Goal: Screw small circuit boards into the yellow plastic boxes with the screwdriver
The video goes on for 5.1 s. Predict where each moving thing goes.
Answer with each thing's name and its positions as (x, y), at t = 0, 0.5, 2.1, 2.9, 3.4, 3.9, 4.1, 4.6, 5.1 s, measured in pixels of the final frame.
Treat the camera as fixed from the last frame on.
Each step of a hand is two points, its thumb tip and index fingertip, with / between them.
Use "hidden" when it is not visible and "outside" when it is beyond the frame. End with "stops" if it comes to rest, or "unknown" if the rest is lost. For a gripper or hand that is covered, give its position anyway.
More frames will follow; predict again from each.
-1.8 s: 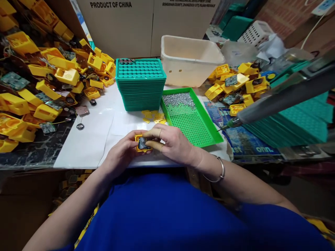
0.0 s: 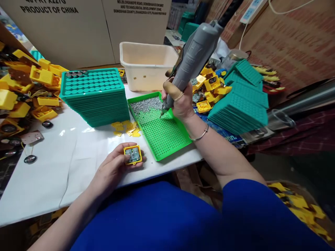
grey electric screwdriver: (191, 61) (192, 63) (156, 78) (217, 49) (222, 36) stops
yellow plastic box: (132, 155) (132, 155) (132, 156) (112, 157) (110, 161) (106, 167) (104, 165) (101, 162) (104, 160)
left hand: (132, 154)/(135, 146) (132, 155)/(135, 146) (132, 157)/(135, 147) (118, 153)/(117, 147) (106, 156)/(116, 150) (104, 166)/(109, 156) (105, 170)/(105, 155) (113, 165)/(101, 149) (114, 167)/(104, 149)
right hand: (162, 79)/(162, 85) (162, 81)/(163, 89) (117, 134)/(120, 129) (188, 96)/(183, 79) (84, 74)/(77, 80) (83, 74)/(89, 78) (77, 69)/(80, 77) (101, 155)/(101, 157) (108, 154)/(105, 156)

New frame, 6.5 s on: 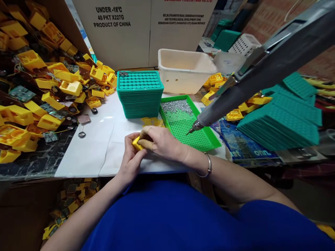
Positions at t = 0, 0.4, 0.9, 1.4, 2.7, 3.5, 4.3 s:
grey electric screwdriver: (264, 71) (264, 71) (264, 71) (264, 71) (323, 54) (240, 68) (244, 68)
yellow plastic box: (138, 144) (135, 146) (135, 148) (139, 147) (157, 147) stops
small yellow plastic cover: hidden hidden hidden (147, 142) (160, 143) stops
left hand: (147, 148)/(140, 136) (138, 143)/(139, 139) (138, 143)/(139, 140) (141, 143)/(143, 138) (158, 145)/(161, 139) (168, 142)/(165, 141) (168, 142)/(165, 141)
right hand: (140, 141)/(142, 139) (148, 124)/(147, 126) (144, 124)/(141, 125) (148, 144)/(149, 141) (305, 70)/(258, 74) (211, 81)/(204, 82) (211, 82)/(207, 86)

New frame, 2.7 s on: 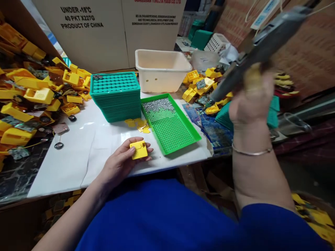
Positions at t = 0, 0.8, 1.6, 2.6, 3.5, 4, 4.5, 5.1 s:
grey electric screwdriver: (259, 54) (203, 68) (206, 68) (214, 55) (188, 73) (204, 66) (231, 71) (232, 73)
left hand: (138, 148)/(143, 141) (150, 144)/(147, 142) (150, 144)/(147, 143) (143, 140)/(145, 138) stops
right hand: (251, 68)/(219, 73) (181, 81)/(177, 82) (182, 82)/(180, 85) (179, 82)/(172, 98) (152, 106)/(150, 112) (170, 93)/(162, 111) (191, 96)/(169, 110) (191, 98)/(167, 108)

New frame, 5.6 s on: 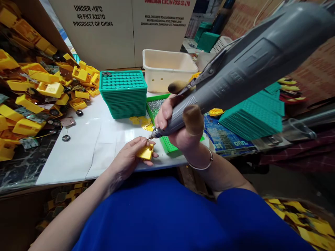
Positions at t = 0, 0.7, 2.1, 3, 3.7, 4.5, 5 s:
grey electric screwdriver: (238, 73) (236, 75) hidden (227, 69) stops
yellow plastic box: hidden hidden hidden hidden (89, 138) (95, 156) (119, 158)
small circuit board with wired buzzer: hidden hidden hidden hidden (93, 126) (98, 140) (116, 141)
left hand: (150, 138)/(152, 144) (150, 143)/(145, 146) (149, 143)/(147, 145) (62, 146)/(67, 146) (93, 143)/(90, 144) (94, 164)/(94, 165) (119, 166)/(118, 157)
right hand: (189, 102)/(171, 113) (195, 95)/(175, 106) unknown

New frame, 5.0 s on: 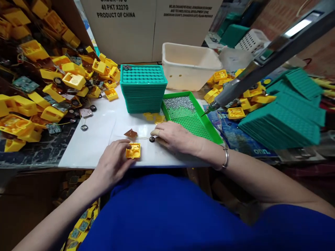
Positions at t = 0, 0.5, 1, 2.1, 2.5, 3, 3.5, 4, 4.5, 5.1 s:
yellow plastic box: (133, 151) (136, 149) (146, 144) (143, 143) (146, 139) (148, 140) (151, 142) (145, 138) (145, 141) (149, 145)
small circuit board with wired buzzer: (131, 133) (131, 133) (149, 131) (157, 132) (154, 144) (152, 148) (153, 142) (153, 139) (148, 154) (149, 145)
left hand: (132, 158)/(133, 149) (136, 154)/(135, 142) (151, 152)/(147, 138) (153, 143)/(143, 137) (150, 142)/(147, 133) (154, 143)/(151, 135) (151, 147)/(155, 133) (151, 141)/(149, 131) (149, 146)/(149, 134) (149, 149)/(155, 136)
right hand: (155, 139)/(154, 139) (152, 138)/(154, 140) (150, 147)/(150, 146) (155, 137)/(150, 129) (156, 151)/(153, 145) (155, 154)/(149, 150) (153, 140)/(148, 135) (155, 140)/(157, 132) (156, 160)/(148, 160) (150, 144)/(146, 142)

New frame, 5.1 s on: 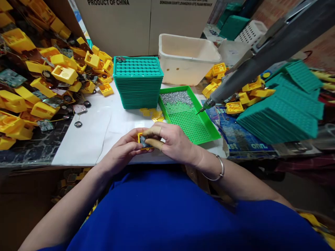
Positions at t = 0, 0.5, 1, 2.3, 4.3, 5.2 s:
grey electric screwdriver: (267, 57) (267, 57) (267, 57) (242, 52) (318, 43) (318, 43)
yellow plastic box: (144, 141) (148, 142) (147, 139) (164, 136) (143, 131) (129, 132)
small circuit board with wired buzzer: (144, 141) (148, 143) (147, 139) (164, 136) hidden hidden
left hand: (144, 145)/(151, 132) (148, 143)/(156, 132) (147, 139)/(151, 131) (165, 135)/(166, 129) (147, 129)/(147, 127) (134, 139)/(130, 125)
right hand: (145, 140)/(142, 138) (148, 139)/(147, 141) (264, 89)/(277, 61) (210, 68)/(206, 73) unknown

